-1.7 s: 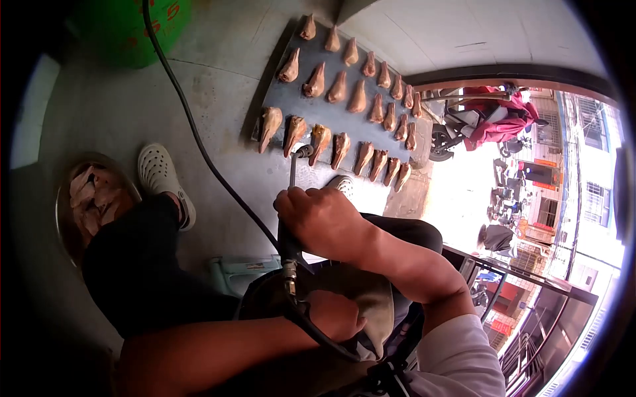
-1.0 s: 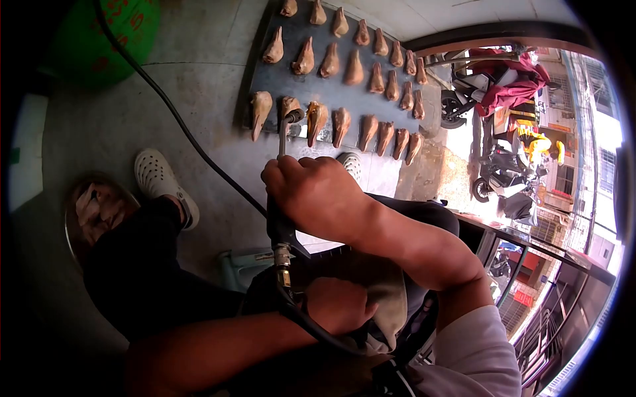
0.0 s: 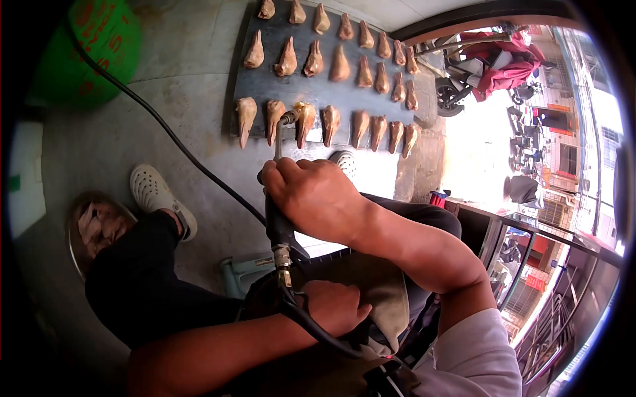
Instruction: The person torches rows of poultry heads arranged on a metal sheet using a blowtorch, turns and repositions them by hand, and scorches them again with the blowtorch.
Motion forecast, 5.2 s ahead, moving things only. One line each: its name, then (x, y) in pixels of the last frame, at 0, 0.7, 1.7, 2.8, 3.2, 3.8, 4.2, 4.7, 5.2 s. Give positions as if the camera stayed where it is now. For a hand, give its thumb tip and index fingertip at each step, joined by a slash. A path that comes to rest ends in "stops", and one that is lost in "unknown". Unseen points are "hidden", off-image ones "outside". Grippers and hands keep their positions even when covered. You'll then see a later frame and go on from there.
gas blowtorch with black handle: (277, 198) (302, 195) (311, 189) (438, 147) (430, 169) (386, 184) (342, 195) (345, 175) (342, 178)
black rubber gas hose: (214, 179) (224, 176) (232, 180) (258, 211) (251, 226) (250, 226) (256, 210) (255, 198) (249, 191)
left hand: (367, 308)/(344, 308) (366, 305)/(339, 302) (363, 303)/(336, 300) (381, 290)/(353, 297) (378, 305)/(349, 310) (380, 325)/(355, 327) (375, 317)/(350, 313) (376, 309)/(348, 305) (374, 309)/(348, 307)
right hand: (284, 193)/(283, 182) (310, 191)/(313, 183) (320, 180)/(320, 170) (413, 131)/(418, 119) (405, 156)/(410, 144) (366, 174)/(373, 157) (347, 192)/(343, 170) (355, 171)/(352, 151) (353, 179)/(353, 169)

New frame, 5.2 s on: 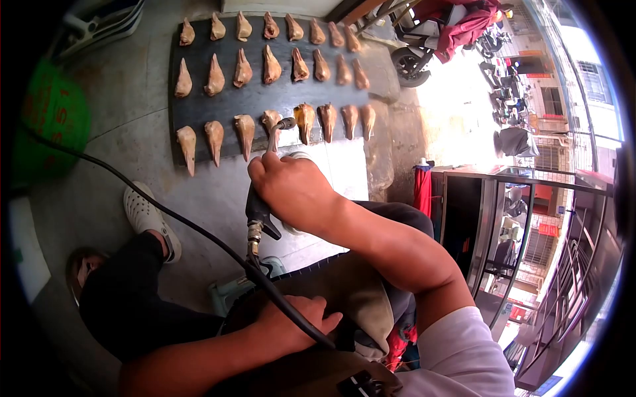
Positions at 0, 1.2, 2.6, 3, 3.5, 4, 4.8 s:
gas blowtorch with black handle: (258, 189) (263, 176) (290, 163) (295, 165) (303, 172) (309, 179) (314, 177)
black rubber gas hose: (184, 221) (186, 217) (208, 216) (209, 216) (215, 223) (212, 222) (206, 225)
left hand: (338, 318)/(311, 317) (337, 313)/(311, 314) (341, 304)/(314, 306) (340, 304)/(313, 306) (337, 309)/(313, 309) (331, 315)/(306, 312) (331, 316)/(301, 316)
right hand: (272, 186)/(267, 176) (276, 168)/(273, 155) (305, 172)/(304, 153) (307, 171)/(307, 154) (312, 180)/(308, 152) (318, 182)/(314, 159) (320, 179)/(314, 153)

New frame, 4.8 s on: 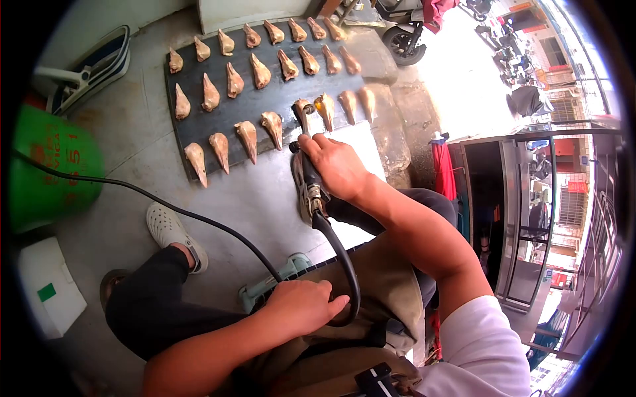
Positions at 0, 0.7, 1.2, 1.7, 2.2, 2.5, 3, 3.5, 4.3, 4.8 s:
gas blowtorch with black handle: (308, 162) (328, 148) (330, 143) (340, 149) (337, 149) (337, 147) (354, 136) stops
left hand: (344, 299)/(316, 303) (345, 290)/(318, 296) (340, 292)/(317, 293) (335, 293)/(313, 293) (336, 292)/(313, 291) (337, 292)/(313, 291) (337, 283)/(311, 287) (335, 275)/(308, 285) stops
right hand: (314, 163)/(303, 139) (334, 152)/(329, 131) (334, 147)/(334, 137) (342, 152)/(343, 138) (344, 152)/(340, 132) (343, 150)/(341, 136) (358, 141)/(357, 123) (358, 138)/(359, 114) (359, 141)/(359, 126) (359, 138)/(359, 122)

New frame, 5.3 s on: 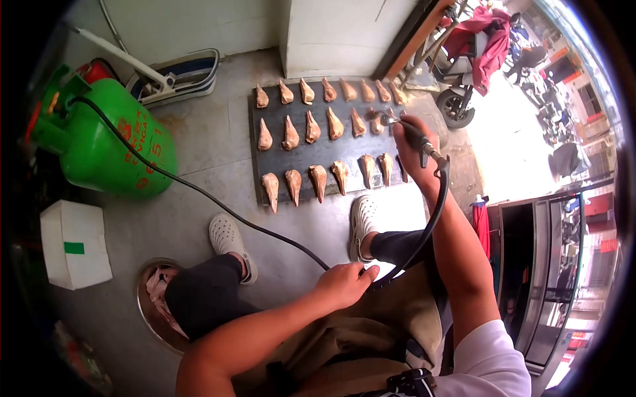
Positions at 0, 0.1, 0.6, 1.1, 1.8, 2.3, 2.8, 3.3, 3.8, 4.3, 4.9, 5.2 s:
gas blowtorch with black handle: (411, 133) (393, 95) (189, 80) (181, 92) (179, 102) (186, 101) (188, 99) (186, 103) (196, 103) (216, 95) (219, 97) (222, 95)
black rubber gas hose: (260, 228) (254, 231) (192, 203) (191, 182) (198, 180) (201, 180) (203, 180) (207, 178) (210, 178) (215, 179) stops
left hand: (374, 267)/(357, 281) (355, 261)/(340, 275) (234, 159)/(241, 188) (201, 109)/(222, 135) (215, 107)/(233, 134) (221, 106)/(238, 134) (225, 106)/(243, 134) (234, 107)/(250, 134) (245, 113)/(257, 141) (250, 117)/(260, 143) (252, 116)/(261, 148) (255, 115)/(263, 148)
right hand: (395, 126)/(400, 118) (370, 90)/(373, 87) (184, 91)/(196, 91) (179, 104)/(189, 101) (176, 113)/(186, 110) (183, 113)/(192, 110) (186, 113)/(194, 109) (181, 119)/(190, 114) (193, 119)/(200, 116) (210, 110)/(218, 108) (213, 110)/(221, 109) (216, 110)/(224, 109)

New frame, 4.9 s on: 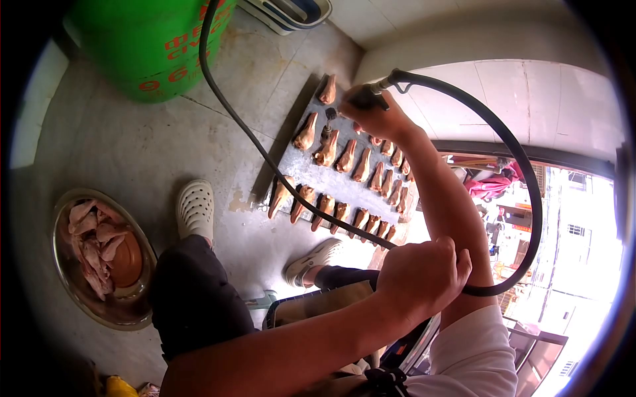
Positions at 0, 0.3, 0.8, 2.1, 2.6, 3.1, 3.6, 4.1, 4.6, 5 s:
gas blowtorch with black handle: (360, 99) (362, 100) (362, 103) (386, 117) (385, 116) (383, 119) (384, 121) (389, 130) (403, 144) (409, 166)
black rubber gas hose: (318, 212) (319, 212) (319, 212) (326, 218) (328, 218) (326, 218) (326, 218) (327, 219) (335, 221) (346, 217)
left hand: (464, 253)/(437, 267) (463, 252)/(436, 266) (461, 253)/(436, 264) (456, 260)/(434, 270) (456, 259)/(433, 269) (456, 259)/(432, 270) (456, 260)/(432, 270) (455, 264)/(432, 272) (458, 268)/(435, 275) (447, 283)/(426, 287)
right hand: (341, 105)/(344, 108) (343, 107)/(345, 111) (343, 109)/(345, 112) (371, 119)/(374, 126) (369, 119)/(370, 123) (369, 120)/(371, 126) (370, 123)/(370, 128) (373, 129)/(372, 135) (387, 141)/(386, 147) (397, 162)/(401, 154)

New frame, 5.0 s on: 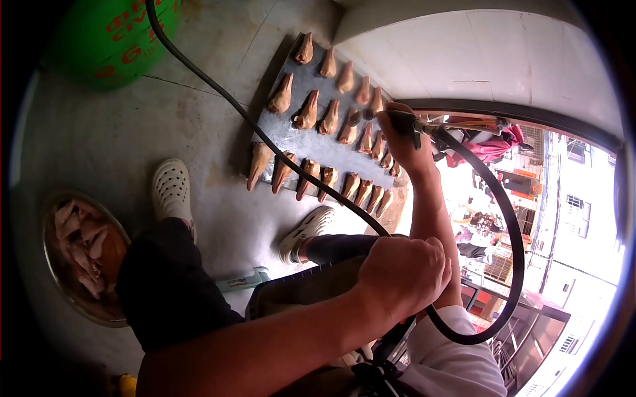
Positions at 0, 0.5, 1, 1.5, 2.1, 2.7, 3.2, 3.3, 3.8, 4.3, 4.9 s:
gas blowtorch with black handle: (396, 120) (395, 125) (399, 124) (399, 120) (400, 122) (411, 134) (417, 137) (417, 138) (420, 135) (419, 136) (423, 140)
black rubber gas hose: (318, 184) (328, 189) (330, 190) (329, 189) (331, 193) (334, 197) (336, 201) (337, 200) stops
left hand: (447, 262)/(421, 267) (443, 258)/(421, 263) (440, 256)/(419, 262) (440, 254)/(419, 261) (438, 256)/(417, 262) (439, 259)/(418, 262) (435, 263)/(416, 266) stops
right hand: (381, 116)/(385, 108) (378, 122)/(381, 113) (382, 121)/(387, 112) (383, 116)/(387, 108) (383, 117)/(388, 109) (394, 129)/(397, 124) (402, 133)/(405, 129) (402, 135)/(406, 129) (405, 130)/(408, 125) (404, 131)/(408, 127) (409, 135)/(411, 130)

